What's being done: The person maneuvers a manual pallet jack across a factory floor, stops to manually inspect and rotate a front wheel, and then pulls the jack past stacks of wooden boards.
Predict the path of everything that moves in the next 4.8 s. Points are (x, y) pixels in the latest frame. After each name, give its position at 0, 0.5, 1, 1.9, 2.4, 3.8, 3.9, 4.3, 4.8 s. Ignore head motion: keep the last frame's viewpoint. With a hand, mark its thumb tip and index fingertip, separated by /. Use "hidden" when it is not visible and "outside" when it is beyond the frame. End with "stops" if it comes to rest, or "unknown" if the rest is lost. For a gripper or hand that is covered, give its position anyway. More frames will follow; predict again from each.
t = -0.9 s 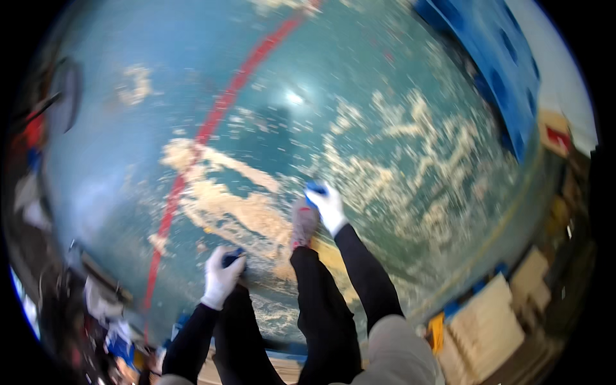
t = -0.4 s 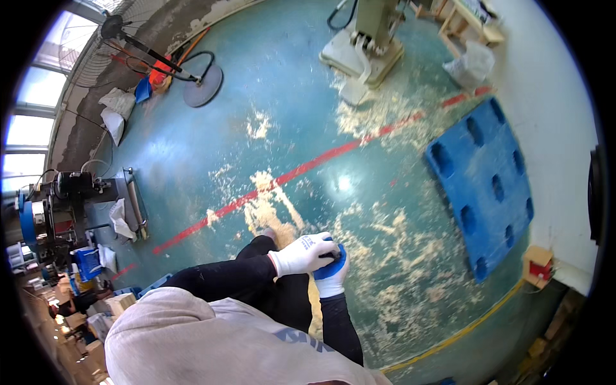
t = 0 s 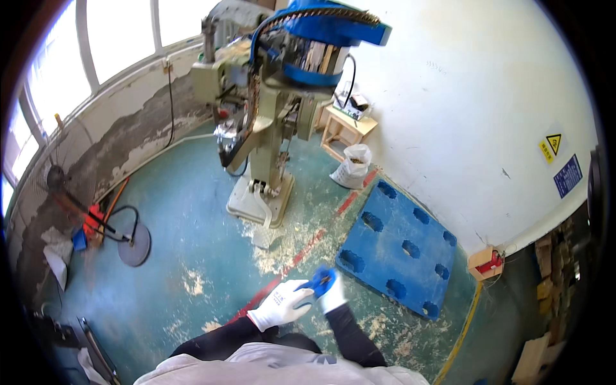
handful of small brass metal fasteners: (324, 280) outside hidden hidden hidden hidden hidden hidden hidden
left hand: (306, 309)/(309, 296) (237, 266)/(230, 261) (267, 346)/(265, 348) outside outside unknown
right hand: (330, 267)/(321, 268) outside (66, 73)/(57, 80) unknown

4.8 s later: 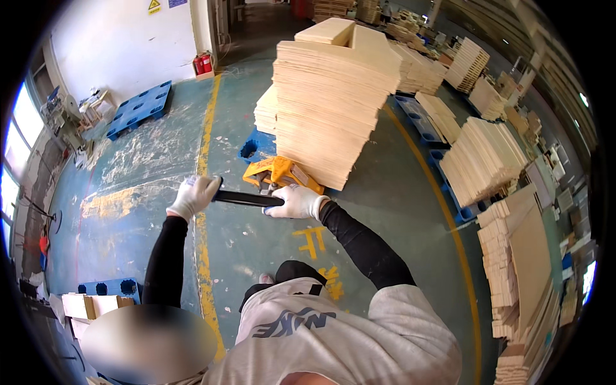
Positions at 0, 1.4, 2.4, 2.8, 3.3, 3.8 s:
yellow pallet jack with black handle: (274, 183) (318, 197) (209, 187) (189, 169) (226, 180) (200, 177)
blue pallet stacked with wooden boards: (325, 101) (354, 103) (237, 118) (214, 103) (257, 106) (226, 110)
left hand: (212, 188)/(218, 180) (340, 278)/(326, 283) (177, 241)/(173, 235) (161, 220)/(163, 212) (162, 269)/(163, 269) (160, 258)/(163, 253)
right hand: (269, 213)/(276, 198) (368, 266)/(362, 256) (191, 260)/(200, 264) (168, 238)/(180, 241) (172, 288)/(186, 293) (171, 274)/(177, 273)

